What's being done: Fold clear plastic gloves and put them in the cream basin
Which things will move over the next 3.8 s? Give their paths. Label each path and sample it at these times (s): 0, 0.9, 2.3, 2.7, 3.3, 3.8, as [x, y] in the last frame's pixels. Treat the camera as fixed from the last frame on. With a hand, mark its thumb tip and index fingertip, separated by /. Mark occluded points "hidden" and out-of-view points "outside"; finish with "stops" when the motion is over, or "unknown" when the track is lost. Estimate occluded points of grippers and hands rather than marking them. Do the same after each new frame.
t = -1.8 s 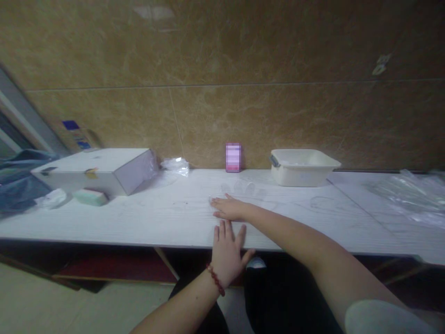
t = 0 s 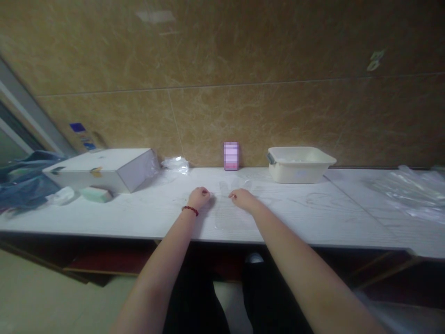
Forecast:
left hand: [209, 193]/[208, 194] [218, 190]/[217, 190] [220, 206]/[221, 199] stops
right hand: [235, 198]/[229, 197] [223, 193]/[219, 186] [236, 197]/[229, 198] [237, 197]/[231, 199] [228, 198]/[227, 197] [231, 204]/[232, 197]

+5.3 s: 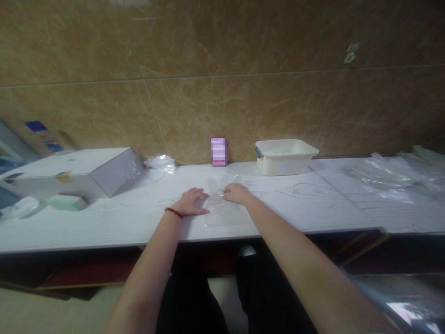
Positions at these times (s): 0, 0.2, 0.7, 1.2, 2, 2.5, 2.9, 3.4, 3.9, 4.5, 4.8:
left hand: [206, 214]/[208, 197] [207, 211]/[209, 196] [211, 210]/[213, 194] [210, 210]/[211, 193] [209, 207]/[210, 196] [203, 229]/[208, 220] [207, 217]/[209, 218] [207, 218]/[210, 218] [206, 207]/[209, 205] [218, 209]/[222, 195] [217, 206]/[222, 194]
right hand: [224, 198]/[224, 193] [223, 198]/[225, 196] [224, 195]/[225, 194] [223, 196]/[225, 193] [220, 198]/[219, 194] [250, 220]/[244, 216] [249, 217]/[246, 219] [251, 216]/[248, 218] [254, 223]/[250, 225] [252, 184]/[256, 183] [251, 183]/[250, 183]

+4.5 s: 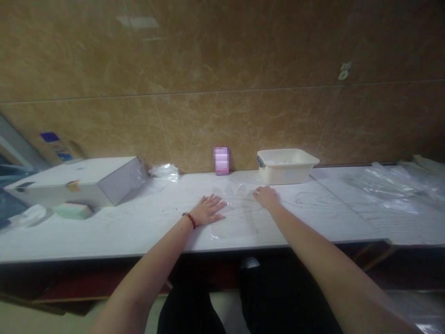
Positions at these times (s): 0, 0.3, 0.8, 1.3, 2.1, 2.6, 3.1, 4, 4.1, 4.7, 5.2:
left hand: [221, 218]/[225, 204] [220, 214]/[224, 203] [240, 202]/[243, 200] [248, 206]/[249, 201] [234, 196]/[237, 194] [238, 197]/[239, 194] unknown
right hand: [254, 192]/[258, 191] [253, 191]/[252, 191] [252, 193]/[252, 189] [250, 194]/[253, 185] [246, 200]/[247, 194] [246, 201]/[244, 199] [247, 203]/[244, 196] [248, 196]/[239, 192] [248, 196]/[240, 192] [248, 196]/[240, 191] [246, 202]/[241, 196]

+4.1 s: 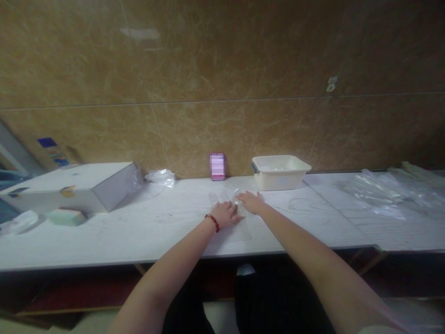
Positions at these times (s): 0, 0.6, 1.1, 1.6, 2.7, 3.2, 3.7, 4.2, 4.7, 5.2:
left hand: [241, 216]/[237, 207] [243, 217]/[238, 209] [241, 215]/[237, 206] [240, 216]/[238, 206] [213, 244]/[219, 231] [214, 246]/[221, 236] [212, 246]/[219, 235] [209, 248]/[216, 239] [207, 243]/[212, 240] [210, 232]/[213, 230]
right hand: [243, 202]/[235, 198] [243, 201]/[235, 196] [241, 207]/[236, 202] [240, 203]/[239, 193] [225, 195]/[221, 191] [219, 196]/[212, 194] unknown

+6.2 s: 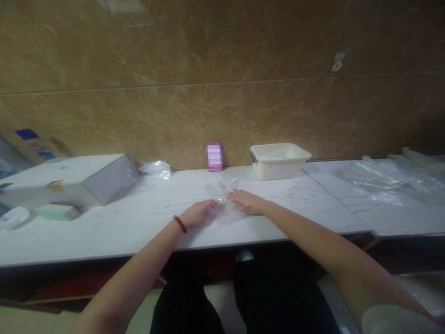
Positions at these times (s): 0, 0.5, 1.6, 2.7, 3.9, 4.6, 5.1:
left hand: [214, 215]/[216, 211] [211, 214]/[213, 215] [218, 201]/[216, 200] [228, 201]/[230, 194] [232, 207]/[236, 199] stops
right hand: [236, 208]/[228, 200] [239, 207]/[230, 208] [240, 193]/[244, 197] [240, 193]/[240, 190] [241, 201]/[244, 206] [248, 193]/[250, 196] [245, 191]/[246, 186]

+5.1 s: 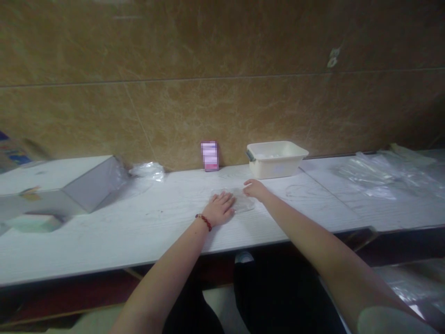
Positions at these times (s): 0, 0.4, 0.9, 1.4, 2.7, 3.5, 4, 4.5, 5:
clear plastic glove: [233, 201] [233, 201] [232, 201] [232, 201] [231, 199] [228, 201] [230, 200] [233, 200] [225, 186]
left hand: [233, 210]/[235, 199] [233, 211]/[238, 201] [232, 212]/[238, 203] [233, 211]/[236, 200] [232, 203]/[226, 191] [211, 193]/[204, 186] [218, 196]/[215, 189] [233, 210]/[232, 196] [223, 195]/[228, 195]
right hand: [243, 191]/[244, 186] [241, 192]/[240, 186] [236, 186]/[233, 184] [237, 199]/[234, 191] [234, 198]/[231, 189] [240, 192]/[239, 186] [253, 211]/[247, 208] [244, 201]/[243, 201] [231, 182]/[228, 178]

